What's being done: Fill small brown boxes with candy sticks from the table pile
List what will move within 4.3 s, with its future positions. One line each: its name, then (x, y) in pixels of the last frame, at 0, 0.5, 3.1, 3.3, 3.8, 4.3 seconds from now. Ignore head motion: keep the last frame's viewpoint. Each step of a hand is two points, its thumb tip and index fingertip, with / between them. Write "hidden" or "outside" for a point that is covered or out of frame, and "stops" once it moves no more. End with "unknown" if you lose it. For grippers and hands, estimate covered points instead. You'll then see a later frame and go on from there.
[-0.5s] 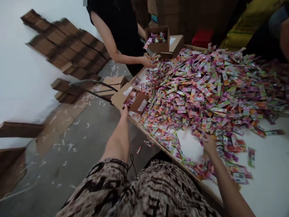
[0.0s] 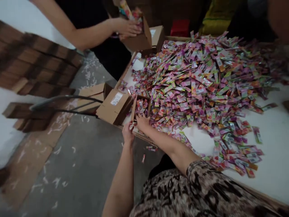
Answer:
small brown cardboard box: (140, 111) (176, 131) outside stops
small brown cardboard box: (137, 33) (137, 33) (137, 33) (140, 96) (179, 111) outside
small brown cardboard box: (113, 106) (113, 106) hidden (101, 129) (106, 128) (219, 121)
left hand: (128, 122)/(129, 123) (163, 123)/(168, 126) unknown
right hand: (136, 125)/(134, 117) (185, 155)/(180, 150) (138, 123)/(134, 112) (129, 112)/(125, 105) (183, 134)/(180, 131) outside

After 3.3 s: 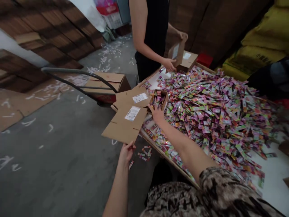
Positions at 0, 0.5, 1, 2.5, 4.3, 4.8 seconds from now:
small brown cardboard box: (158, 102) (200, 131) outside outside stops
small brown cardboard box: (126, 123) (134, 124) (226, 148) (223, 178) (200, 150) (217, 162)
left hand: (133, 143)/(129, 142) (142, 157)/(139, 152) (232, 185)/(216, 177) (218, 174)/(214, 160) (202, 153)/(192, 147) (212, 162)/(204, 158)
right hand: (152, 115)/(151, 107) (212, 157)/(206, 153) outside unknown

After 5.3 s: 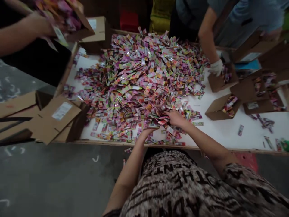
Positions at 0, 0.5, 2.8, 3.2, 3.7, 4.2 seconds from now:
small brown cardboard box: (156, 124) (168, 120) (167, 118) (190, 126) (236, 121) (229, 88)
left hand: (159, 125)/(157, 121) (164, 119)/(166, 114) (157, 111)/(156, 116) (179, 114)/(178, 116) (211, 123)/(206, 121) (188, 114)/(184, 112)
right hand: (170, 119)/(165, 113) (171, 121)/(169, 118) (175, 120)/(179, 114) (203, 131)/(206, 129) (238, 131)/(240, 131) (196, 120)/(200, 113)

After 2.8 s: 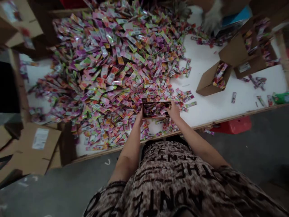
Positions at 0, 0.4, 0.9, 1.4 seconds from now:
small brown cardboard box: (156, 110) (182, 112) (226, 92) (215, 57)
left hand: (143, 107)/(145, 111) (167, 104)/(167, 105) (202, 101)/(198, 100) (177, 99)/(174, 97)
right hand: (165, 110)/(168, 103) (196, 114)/(198, 110) (229, 102)/(231, 101) (187, 102)/(190, 93)

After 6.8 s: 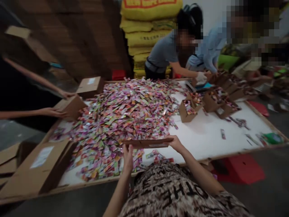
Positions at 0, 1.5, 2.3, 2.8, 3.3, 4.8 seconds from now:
small brown cardboard box: (148, 143) (181, 151) (182, 149) (110, 178) (148, 134) (149, 136)
left hand: (128, 145)/(128, 144) (171, 153)/(174, 149) (186, 158)/(188, 141) (107, 182)/(99, 185) (146, 138)/(143, 139) (153, 138)/(152, 137)
right hand: (163, 144)/(163, 141) (190, 156)/(187, 150) (189, 142)/(190, 143) (182, 139)/(182, 141) (153, 117)/(154, 117) (151, 138)/(148, 138)

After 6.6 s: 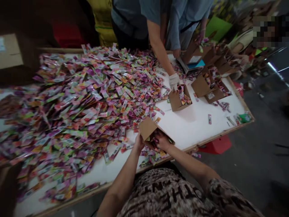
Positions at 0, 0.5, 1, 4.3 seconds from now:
small brown cardboard box: (155, 134) (177, 106) (195, 84) (200, 100)
left hand: (143, 128)/(147, 129) (182, 139)/(181, 137) (153, 140)/(150, 144) (140, 165)/(134, 149)

